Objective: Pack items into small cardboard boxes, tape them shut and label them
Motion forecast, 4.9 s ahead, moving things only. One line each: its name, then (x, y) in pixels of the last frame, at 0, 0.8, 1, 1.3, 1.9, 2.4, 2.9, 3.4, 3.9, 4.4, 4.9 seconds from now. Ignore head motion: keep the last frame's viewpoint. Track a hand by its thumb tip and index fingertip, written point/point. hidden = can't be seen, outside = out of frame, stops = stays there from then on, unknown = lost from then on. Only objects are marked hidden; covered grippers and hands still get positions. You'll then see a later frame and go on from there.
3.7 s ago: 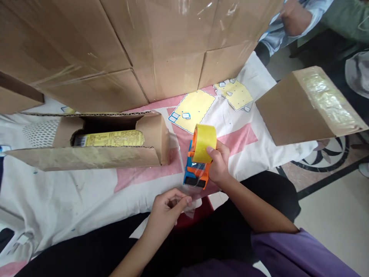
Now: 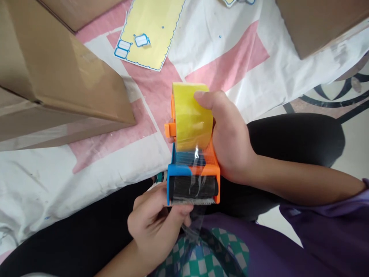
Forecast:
orange and blue tape dispenser with yellow roll: (193, 145) (192, 147) (192, 144) (189, 140) (201, 30) (186, 43) (188, 37) stops
long cardboard box with taped flaps: (55, 85) (55, 85) (55, 85) (55, 85) (55, 85) (55, 85) (55, 85) (55, 85) outside (24, 108) (35, 105)
strip of clear tape: (195, 223) (200, 223) (199, 221) (194, 227) (189, 197) (117, 213) (59, 160) (85, 199) hidden hidden hidden
left hand: (188, 199)/(186, 220) (209, 246)/(194, 230) (211, 232)/(193, 225) (195, 204)/(190, 214) (155, 197)/(157, 188) (82, 211)/(92, 191) (39, 170)/(66, 154) (83, 199)/(116, 182) unknown

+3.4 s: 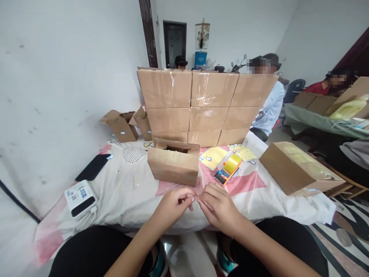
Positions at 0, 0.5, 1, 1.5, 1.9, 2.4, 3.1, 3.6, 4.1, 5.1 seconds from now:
strip of clear tape: (195, 198) (194, 184) (178, 154) hidden hidden hidden hidden hidden hidden hidden
small white label with blue border: (110, 157) (110, 157) (110, 157) (110, 157) (110, 157) (110, 157) (110, 157) (110, 157) (107, 154) (116, 150)
left hand: (195, 197)/(197, 201) (164, 151)/(169, 140) (172, 162)/(171, 153) (176, 167)/(182, 159) (166, 159)/(168, 152) (108, 162)/(99, 163) (114, 160)/(106, 159) (121, 154)/(116, 152) (117, 159)/(110, 157) (119, 152)/(113, 151)
right hand: (200, 200)/(198, 204) (198, 189)/(196, 194) (179, 153)/(182, 155) (182, 154)/(185, 154) (204, 147)/(206, 148) (195, 193)/(199, 200) (193, 196)/(200, 203) (193, 196)/(199, 203) (193, 195)/(198, 202) (193, 197)/(196, 204)

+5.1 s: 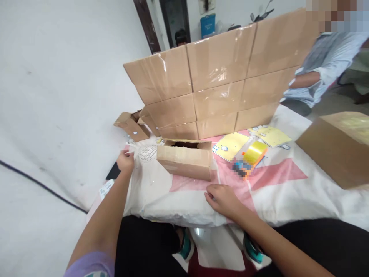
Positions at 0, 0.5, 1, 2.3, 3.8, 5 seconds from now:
long cardboard box with taped flaps: (185, 159) (185, 159) (185, 159) (185, 159) (190, 159) (192, 167)
small white label with blue border: (130, 151) (138, 135) (123, 163) (200, 189) (218, 166) hidden
left hand: (133, 152)/(128, 152) (137, 138)/(134, 137) (133, 166)/(129, 164) (199, 188)/(200, 191) (181, 166)/(177, 152) (186, 180)/(184, 169)
right hand: (207, 193)/(211, 200) (225, 167)/(225, 170) (217, 149)/(220, 145) (218, 147)/(219, 145) (216, 163)/(215, 167) unknown

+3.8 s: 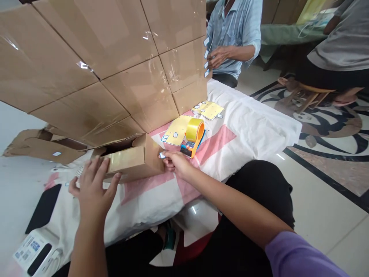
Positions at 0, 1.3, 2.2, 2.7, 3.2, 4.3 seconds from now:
long cardboard box with taped flaps: (128, 160) (131, 166) (138, 164) (137, 163) (134, 166) (134, 164)
left hand: (118, 172)/(107, 158) (129, 184)/(119, 174) (122, 169)/(119, 166) (128, 168)/(129, 156) (129, 174)/(137, 165) (87, 175)/(104, 165)

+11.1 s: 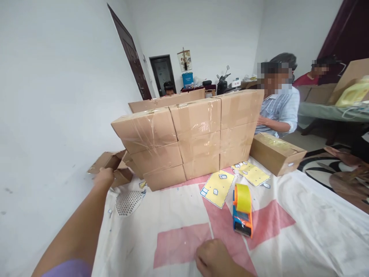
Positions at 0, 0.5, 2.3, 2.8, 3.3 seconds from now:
small cardboard box with torn flaps: (110, 169) (69, 184) (178, 219) (178, 222) (177, 224)
small green and white carton: hidden hidden (110, 176) (86, 197) (166, 216)
left hand: (120, 165)/(117, 163) (43, 177)/(41, 173) (111, 175)/(101, 179) (56, 198)/(77, 192) (165, 222)/(156, 202)
right hand: (202, 263)/(203, 266) (199, 259)/(202, 265) (198, 235)/(196, 202) unknown

